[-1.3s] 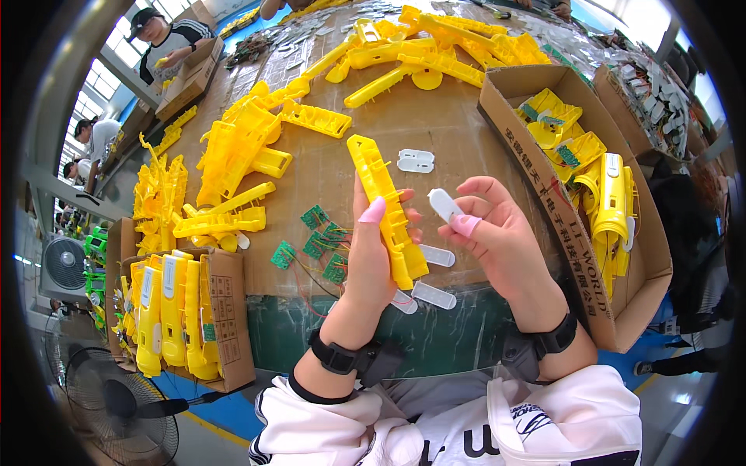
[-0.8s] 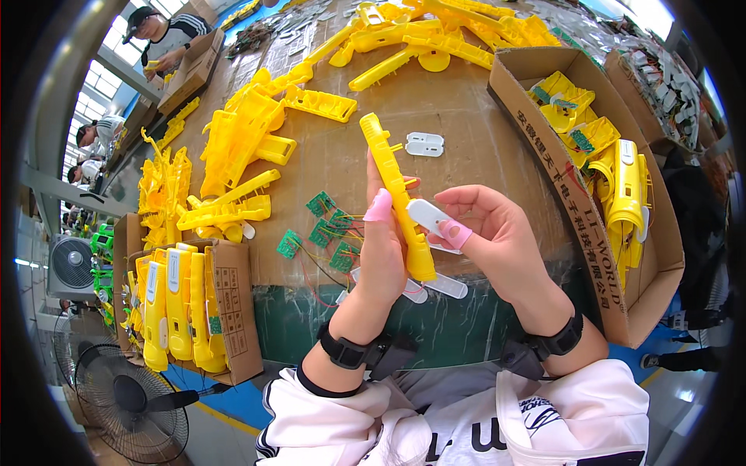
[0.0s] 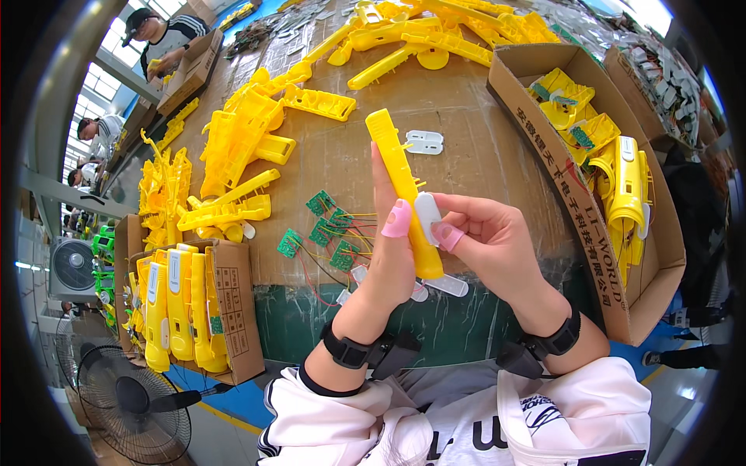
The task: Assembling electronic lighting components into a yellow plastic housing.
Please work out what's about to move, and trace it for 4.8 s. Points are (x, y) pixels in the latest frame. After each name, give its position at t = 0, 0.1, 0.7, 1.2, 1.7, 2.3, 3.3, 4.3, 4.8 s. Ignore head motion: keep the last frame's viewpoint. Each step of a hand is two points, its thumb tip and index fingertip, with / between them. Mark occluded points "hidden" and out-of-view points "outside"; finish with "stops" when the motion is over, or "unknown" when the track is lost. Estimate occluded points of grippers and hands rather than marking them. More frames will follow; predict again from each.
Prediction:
yellow plastic housing: (403, 195) (407, 196) (281, 201) (216, 230) (227, 221) (400, 207) (396, 194) (376, 193) (362, 197)
white oval plastic switch cover: (428, 217) (428, 219) (266, 213) (204, 246) (274, 235) (384, 221) (405, 237) (400, 246) (392, 247)
small circuit board with wires: (289, 243) (289, 243) hidden hidden (367, 252) (465, 227) (460, 223) (455, 216) (452, 208)
left hand: (396, 200)/(374, 149) (406, 205)/(376, 153) (249, 199)/(268, 151) (173, 258)/(186, 190) (209, 222)/(217, 169) (434, 230)/(427, 165) (442, 230)/(415, 171) (440, 228)/(403, 167) (436, 227)/(391, 169)
right hand: (440, 231)/(430, 201) (440, 234)/(429, 205) (408, 177)/(400, 159) (305, 239)/(293, 226) (397, 245)/(389, 240) (483, 225)/(477, 220) (476, 233)/(481, 220) (474, 223)/(469, 206) (474, 206)/(472, 179)

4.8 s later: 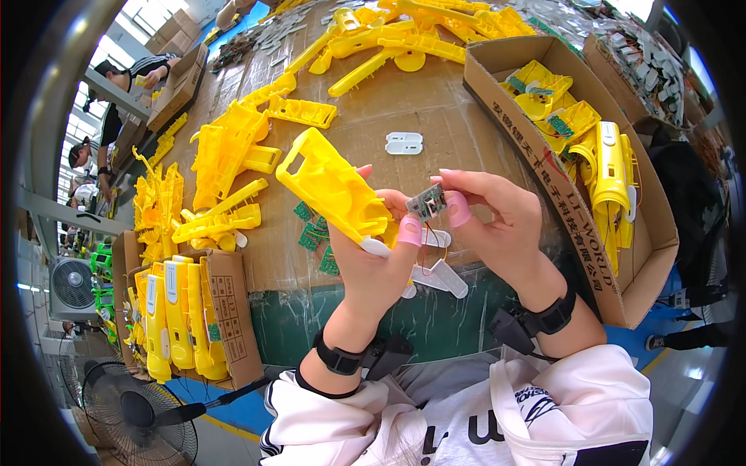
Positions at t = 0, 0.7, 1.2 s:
right hand: (451, 202)/(446, 175) (451, 199)/(438, 189) (463, 189)/(446, 175)

